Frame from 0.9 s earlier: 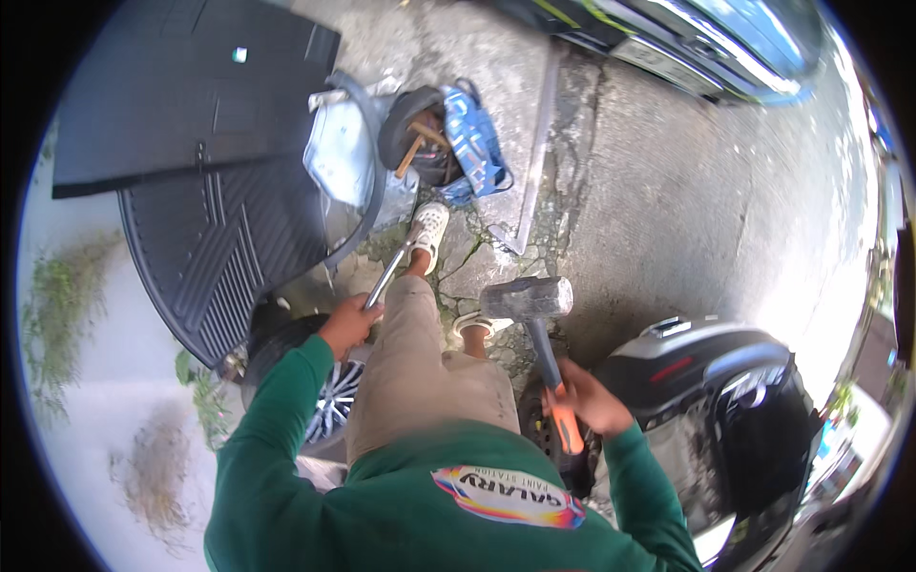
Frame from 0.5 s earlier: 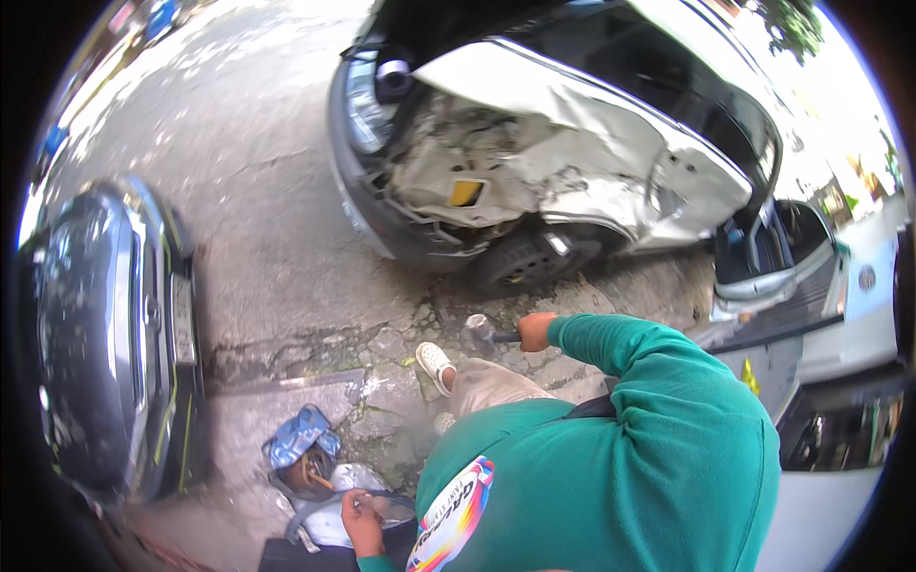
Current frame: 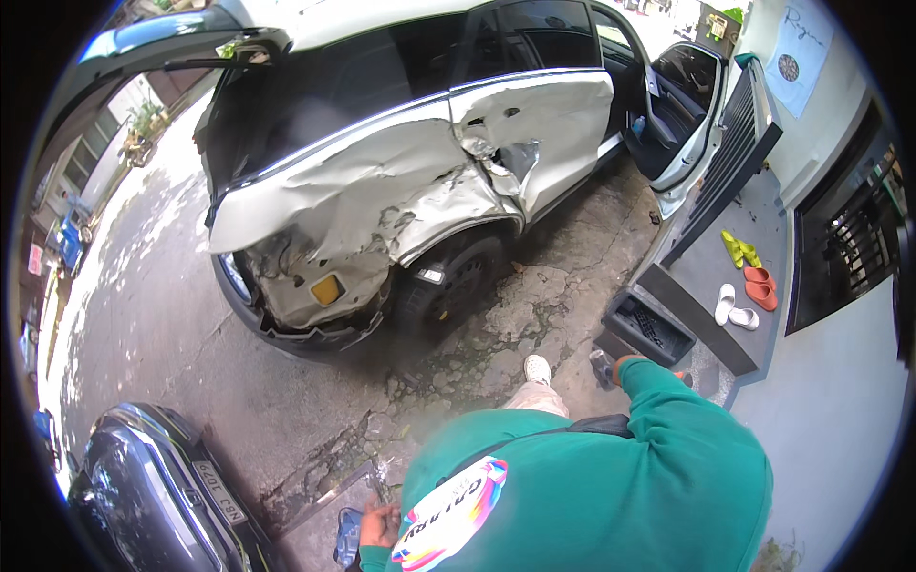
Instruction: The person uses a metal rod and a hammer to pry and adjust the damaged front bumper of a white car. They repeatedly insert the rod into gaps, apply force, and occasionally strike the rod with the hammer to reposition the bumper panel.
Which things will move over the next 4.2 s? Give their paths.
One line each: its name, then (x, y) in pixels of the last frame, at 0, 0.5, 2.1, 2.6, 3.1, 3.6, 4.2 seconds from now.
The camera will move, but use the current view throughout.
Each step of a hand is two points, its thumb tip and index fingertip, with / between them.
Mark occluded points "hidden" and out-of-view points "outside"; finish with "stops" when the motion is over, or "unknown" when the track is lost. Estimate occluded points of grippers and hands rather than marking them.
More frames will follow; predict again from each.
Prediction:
sledgehammer with orange and black handle: (607, 370) (641, 365) (592, 124) (583, 145) (600, 116) (602, 163) (585, 121)
metal rod (chisel): (381, 493) (474, 338) (526, 171) (522, 169) (524, 170) (531, 175) (523, 172)
left hand: (383, 503)/(382, 500) (473, 351)/(475, 354) (522, 167)/(532, 170) (520, 167)/(530, 171) (522, 167)/(532, 172) (528, 173)/(540, 177) (520, 169)/(531, 174)
right hand: (621, 385)/(626, 377) (651, 380)/(656, 381) (579, 120)/(581, 127) (575, 139)/(578, 145) (598, 108)/(599, 115) (595, 159)/(599, 164) (585, 112)/(586, 119)

